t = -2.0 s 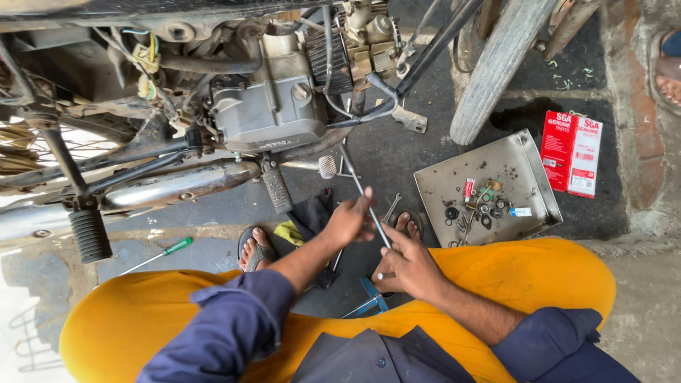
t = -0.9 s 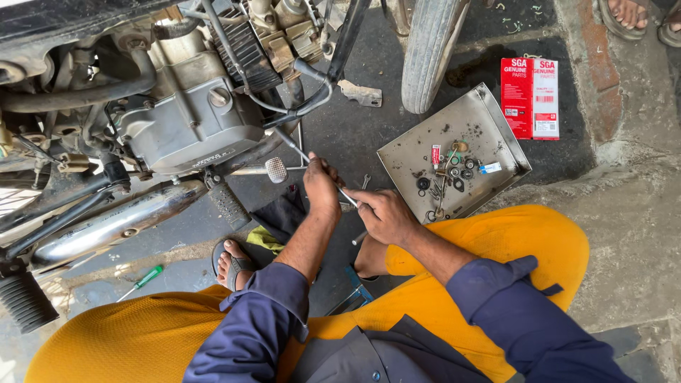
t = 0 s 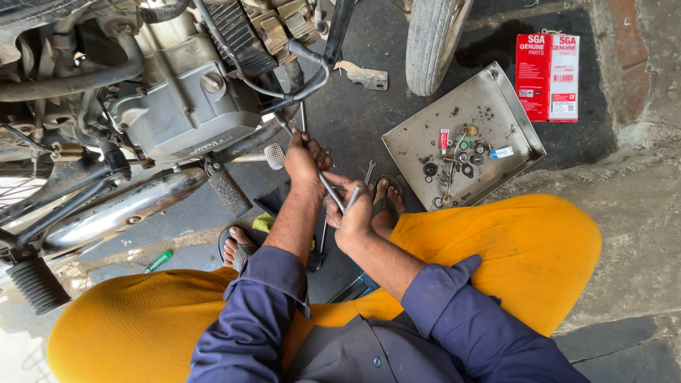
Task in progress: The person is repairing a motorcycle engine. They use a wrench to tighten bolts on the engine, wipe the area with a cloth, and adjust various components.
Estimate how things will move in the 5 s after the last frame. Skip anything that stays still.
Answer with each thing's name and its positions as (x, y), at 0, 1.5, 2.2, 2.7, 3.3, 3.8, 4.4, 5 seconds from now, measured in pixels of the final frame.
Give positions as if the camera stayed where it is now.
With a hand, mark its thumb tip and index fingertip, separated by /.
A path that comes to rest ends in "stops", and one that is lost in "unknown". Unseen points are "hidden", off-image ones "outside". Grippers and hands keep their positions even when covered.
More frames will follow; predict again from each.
long steel T-handle socket wrench: (321, 178) (310, 153) (299, 156) (291, 154) (290, 152) (351, 134) (353, 186) (356, 158)
left hand: (293, 127)/(306, 136) (297, 119)/(305, 124) (281, 144)/(302, 142) (284, 150)/(307, 136) (309, 153)/(321, 158) (268, 131)/(272, 144) (253, 154)/(250, 156) (270, 170)/(255, 173)
right hand: (348, 182)/(323, 173) (329, 154)/(328, 143) (300, 186)/(300, 178) (288, 180)/(288, 172) (307, 156)/(304, 156) (393, 110)/(391, 109) (368, 147)/(370, 152) (266, 107)/(263, 107)

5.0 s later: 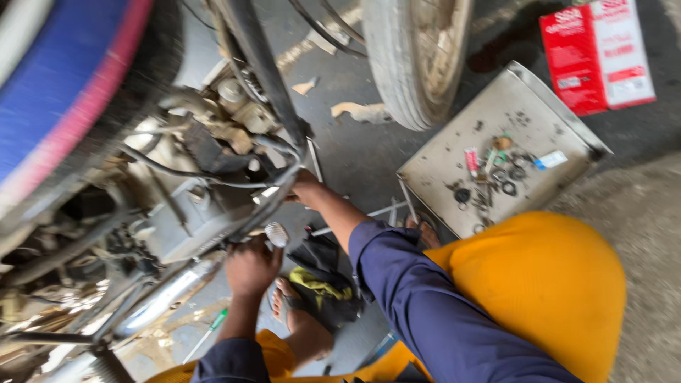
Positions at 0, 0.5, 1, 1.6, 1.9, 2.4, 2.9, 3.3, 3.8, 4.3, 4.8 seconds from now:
left hand: (280, 241)/(268, 245) (281, 244)/(267, 242) (278, 243)/(268, 245) (277, 242)/(269, 243) (277, 243)/(269, 245) (276, 241)/(269, 245) (278, 242)/(266, 241) (280, 242)/(266, 244) (278, 241)/(262, 249) (267, 240)/(256, 245) (251, 232)/(255, 212)
right hand: (272, 177)/(270, 177) (243, 170)/(240, 172) (234, 152)/(230, 155) (244, 165)/(240, 171) (249, 137)/(244, 144) (260, 90)/(253, 99) (244, 178)/(238, 188) (248, 193)/(247, 203) (252, 193)/(251, 199) (301, 203)/(294, 213) (322, 193)/(314, 203)

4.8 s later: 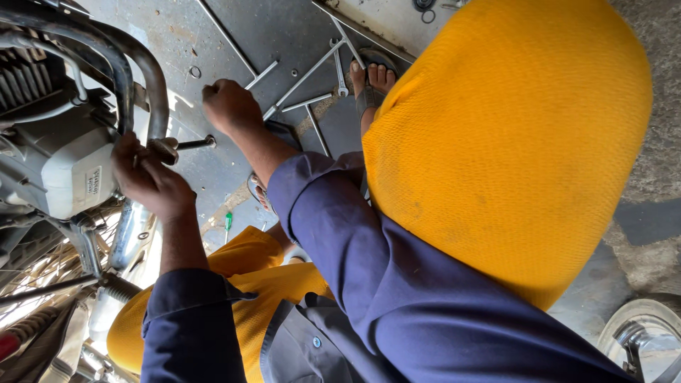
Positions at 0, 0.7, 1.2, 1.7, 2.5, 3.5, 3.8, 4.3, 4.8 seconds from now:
long steel T-handle socket wrench: (305, 78) (305, 78) (305, 78) (305, 78) (305, 78) (296, 102) (275, 105) (233, 63) (233, 54)
left hand: (140, 157)/(128, 134) (152, 59)/(107, 49) (136, 78)/(114, 60) (79, 46)/(86, 37) (67, 39)/(60, 30) (222, 122)/(218, 109) (151, 100)/(136, 81) (72, 52)/(69, 51) (61, 63)/(57, 69)
right hand: (199, 78)/(208, 92) (209, 68)/(220, 83) (223, 69)/(232, 84) (226, 65)/(236, 79) (227, 60)/(234, 80) (293, 116)/(307, 112) (286, 153)/(293, 138) (239, 127)/(238, 97) (231, 116)/(234, 90)

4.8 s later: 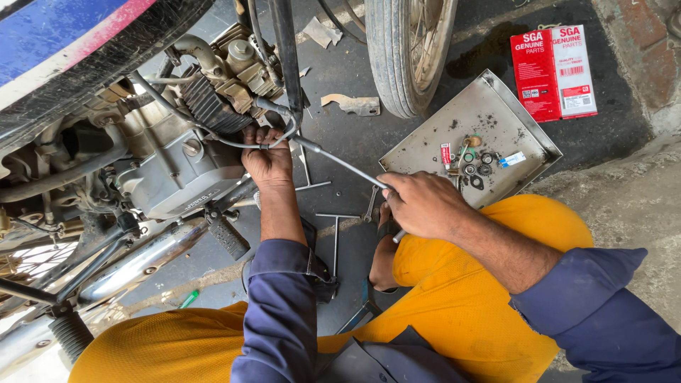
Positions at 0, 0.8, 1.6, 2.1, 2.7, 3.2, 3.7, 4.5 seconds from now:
long steel T-handle socket wrench: (346, 166) (329, 165) (307, 184) (320, 180) (353, 198) (337, 232) (341, 235) (325, 181)
left hand: (245, 123)/(242, 124) (255, 146)/(256, 130) (282, 162)/(260, 150) (271, 151)/(258, 142) (283, 139)/(268, 121) (302, 140)/(281, 128) (293, 133)/(269, 122) (273, 163)/(267, 155)
right hand: (386, 193)/(382, 183) (365, 187)/(358, 177) (309, 199)/(302, 192) (320, 200)/(312, 197) (375, 226)/(372, 210) (360, 257)/(365, 236) (365, 259)/(372, 239) (358, 220)/(351, 201)

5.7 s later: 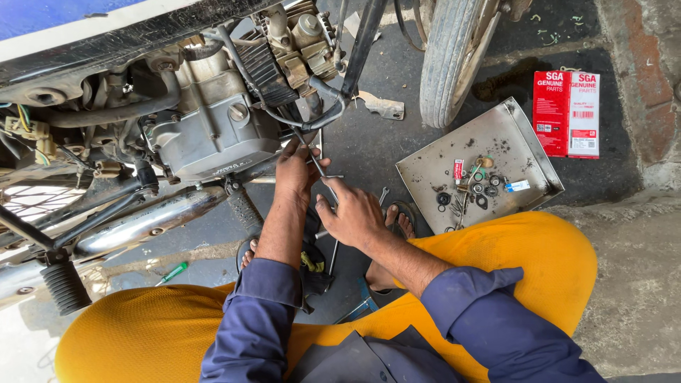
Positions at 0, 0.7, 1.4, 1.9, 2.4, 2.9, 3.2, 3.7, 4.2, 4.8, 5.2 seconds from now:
long steel T-handle socket wrench: (321, 173) (324, 168) (302, 169) (297, 150) (298, 180) (310, 165) (306, 173) (313, 173) (322, 150) (290, 160) (292, 151)
left hand: (303, 147)/(302, 137) (301, 139)/(296, 128) (292, 143)/(285, 136) (290, 130)/(295, 129) (294, 147)/(296, 142) (295, 132)/(299, 142) (295, 133)/(301, 142) (302, 137)/(305, 148) (311, 137)/(310, 149) (282, 144)/(286, 137) (280, 145)/(285, 135)
right hand: (319, 198)/(325, 178) (323, 182)/(324, 168) (308, 178)/(302, 178) (305, 152)/(298, 159) (303, 197)/(309, 173) (324, 190)/(317, 177) (309, 195)/(312, 178) (330, 195)/(320, 177) (333, 140)/(314, 139) (302, 172)/(296, 167) (304, 175)/(299, 171)

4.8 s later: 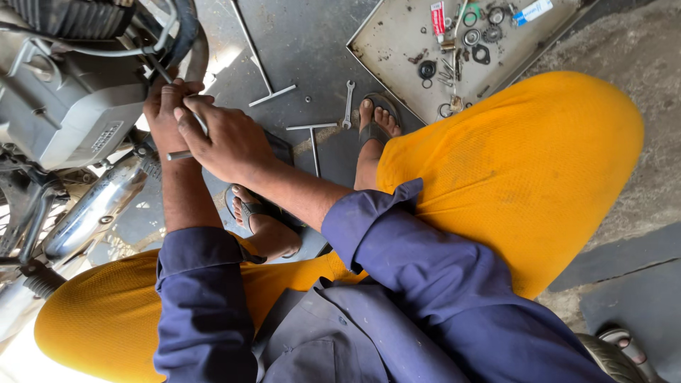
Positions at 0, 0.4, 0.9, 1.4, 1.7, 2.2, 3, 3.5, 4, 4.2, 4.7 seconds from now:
long steel T-handle socket wrench: (183, 99) (172, 87) (186, 86) (185, 82) (228, 79) (302, 114) (237, 87) (235, 109) (216, 129) (224, 113) (242, 123)
left hand: (172, 81)/(179, 67) (164, 83)/(173, 66) (169, 72)/(185, 64) (181, 77)/(198, 79) (227, 95)/(226, 91) (270, 117)/(271, 107) (225, 88)/(218, 69) (232, 104)/(229, 85) (237, 114)/(230, 95) (247, 111)/(234, 75) (255, 110)/(254, 89)
right hand: (179, 115)/(185, 107) (177, 119)/(186, 112) (187, 99)/(192, 94) (201, 80)/(212, 110) (265, 94)/(262, 84) (315, 118)/(324, 125) (262, 84)/(260, 86) (250, 107)/(252, 109) (238, 132)/(242, 128) (247, 105)/(248, 108) (267, 136)/(263, 132)

